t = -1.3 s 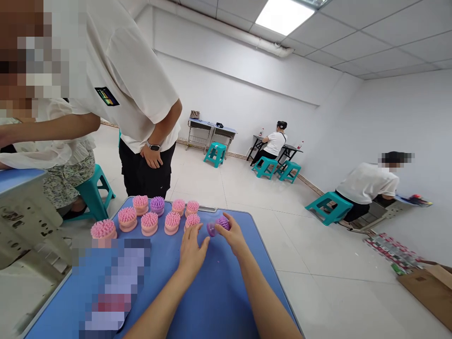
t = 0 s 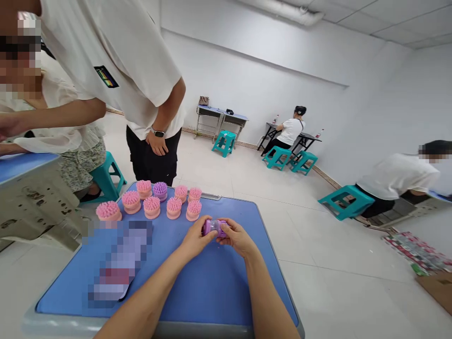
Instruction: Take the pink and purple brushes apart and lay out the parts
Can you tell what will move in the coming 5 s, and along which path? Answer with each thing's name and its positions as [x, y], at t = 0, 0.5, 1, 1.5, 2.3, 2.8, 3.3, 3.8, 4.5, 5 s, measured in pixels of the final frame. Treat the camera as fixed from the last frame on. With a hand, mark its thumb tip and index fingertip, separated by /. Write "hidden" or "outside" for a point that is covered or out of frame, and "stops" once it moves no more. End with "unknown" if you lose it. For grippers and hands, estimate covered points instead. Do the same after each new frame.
purple bristle head: [222, 229] [220, 228] [220, 231] [219, 230] [224, 233] [251, 205] [249, 205] stops
left hand: [214, 232]/[213, 220] [211, 224]/[209, 222] [213, 224]/[210, 224] [211, 224]/[210, 226] [208, 217]/[207, 231] [211, 218]/[208, 227] [214, 220]/[212, 223] [218, 237]/[217, 220] [218, 241]/[216, 225] [218, 242]/[216, 224]
right hand: [220, 223]/[216, 221] [224, 222]/[215, 220] [220, 223]/[213, 220] [217, 231]/[213, 224] [222, 243]/[212, 219] [247, 206]/[251, 207] [249, 205]/[255, 206] [222, 226]/[216, 224] [220, 246]/[217, 222] [218, 243]/[216, 224]

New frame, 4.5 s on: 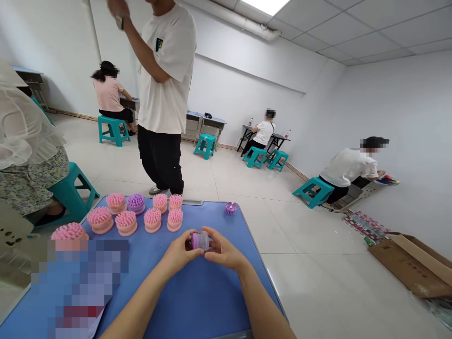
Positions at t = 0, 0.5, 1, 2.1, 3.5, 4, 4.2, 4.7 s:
clear cup of purple brush: [203, 241] [204, 242] [211, 229] [216, 209] stops
purple brush cap: [194, 241] [194, 242] [188, 238] [190, 237] [202, 211] stops
pink bristle head: [175, 218] [175, 218] [175, 218] [175, 218] [175, 218] [175, 218] [175, 218] [196, 228]
peach-pink brush cap: [174, 227] [174, 227] [174, 227] [174, 227] [174, 227] [174, 227] [173, 228] [181, 234]
left hand: [202, 250]/[200, 233] [203, 251]/[200, 232] [200, 242]/[194, 229] [199, 246]/[195, 228] [196, 242]/[200, 238] [191, 235]/[194, 247] [181, 232]/[186, 236] [185, 230]/[175, 218]
right hand: [204, 256]/[201, 230] [203, 253]/[199, 232] [209, 236]/[209, 221] [198, 235]/[196, 233] [203, 214]/[199, 217] [178, 226]/[181, 215] [171, 225]/[180, 208] [185, 231]/[196, 215]

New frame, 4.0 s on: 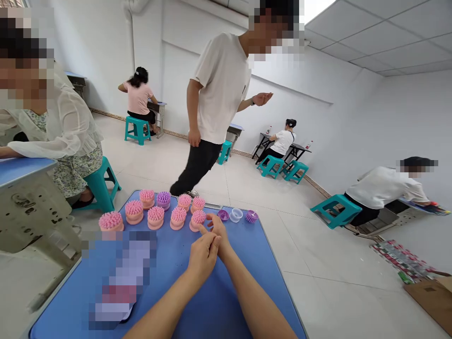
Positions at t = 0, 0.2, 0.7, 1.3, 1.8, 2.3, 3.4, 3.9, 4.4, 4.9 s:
pink bristle head: [198, 218] [199, 218] [220, 230] [231, 244] [233, 248] [230, 248] [230, 243] [234, 247] stops
peach-pink brush cap: [196, 227] [196, 227] [204, 234] [214, 242] hidden hidden hidden hidden hidden hidden
left hand: [218, 237]/[219, 249] [209, 232]/[213, 237] [210, 230]/[199, 217] [220, 250]/[221, 235] [216, 235]/[217, 241] [216, 235]/[217, 243] [218, 233]/[218, 239] [220, 235]/[220, 241] [218, 233]/[219, 240] [217, 232]/[217, 238]
right hand: [202, 226]/[204, 216] [195, 224]/[203, 208] [210, 232]/[219, 218] [233, 234]/[226, 236] [231, 260]/[228, 237] [231, 257]/[228, 229] [231, 243]/[225, 239] [224, 254]/[224, 239] [229, 245]/[224, 238] [227, 249]/[225, 238]

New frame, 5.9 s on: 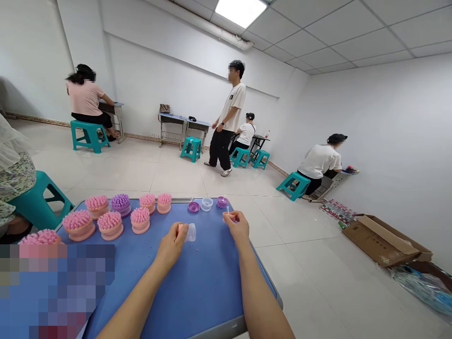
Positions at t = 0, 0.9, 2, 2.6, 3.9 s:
clear cup of pink brush: [191, 233] [201, 233] [201, 240] [209, 225] [212, 219]
left hand: [186, 224]/[187, 231] [201, 243]/[196, 225] [198, 234]/[196, 245] [196, 234]/[188, 226] [196, 241]/[188, 227]
right hand: [225, 214]/[228, 214] [203, 227]/[198, 224] [202, 250]/[202, 238] [207, 233]/[207, 216] [214, 223]/[216, 208]

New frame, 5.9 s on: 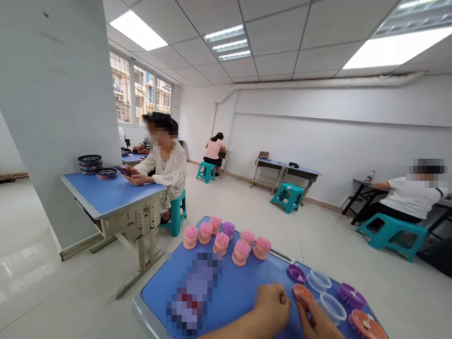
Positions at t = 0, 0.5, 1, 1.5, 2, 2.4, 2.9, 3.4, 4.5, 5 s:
pink bristle head: [242, 250] [242, 250] [242, 250] [245, 248] [295, 304] [295, 308] [294, 315] [296, 311] [294, 310] [304, 311]
peach-pink brush cap: [239, 260] [239, 260] [248, 270] [258, 283] [269, 298] hidden hidden hidden hidden hidden
left hand: [284, 301]/[281, 304] [271, 289]/[276, 297] [242, 265]/[242, 258] [239, 267]/[238, 253] [278, 308]/[280, 292] [278, 291]/[278, 299] [276, 286]/[275, 295] [278, 286]/[276, 294] [276, 281]/[274, 296] [276, 283]/[273, 295]
right hand: [294, 301]/[293, 290] [294, 300]/[286, 295] [257, 271]/[259, 262] [240, 254]/[250, 243] [290, 296]/[284, 286] [289, 299]/[279, 292] [294, 300]/[276, 292] [289, 299]/[279, 293] [283, 322]/[282, 295] [289, 314]/[287, 293]

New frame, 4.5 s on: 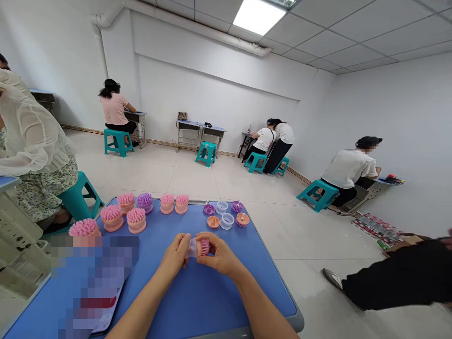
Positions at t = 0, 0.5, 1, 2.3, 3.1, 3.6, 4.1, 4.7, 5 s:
pink bristle head: [203, 247] [209, 243] [248, 227] [249, 233] stops
clear cup of pink brush: [194, 248] [193, 246] [193, 245] [203, 245] [211, 246] [228, 233] [230, 236] stops
left hand: [190, 233]/[192, 244] [191, 234]/[191, 244] [191, 233]/[190, 242] [204, 247]/[200, 236] [194, 233]/[194, 244] [199, 237]/[197, 245] [201, 241]/[199, 243] [207, 253]/[200, 238] [207, 254]/[201, 239]
right hand: [196, 261]/[195, 241] [200, 252]/[199, 236] [241, 229]/[246, 214] [220, 234]/[219, 228] [214, 258]/[207, 235] [226, 237]/[226, 228] [228, 240]/[230, 239] [205, 261]/[198, 251] [206, 255]/[199, 255]

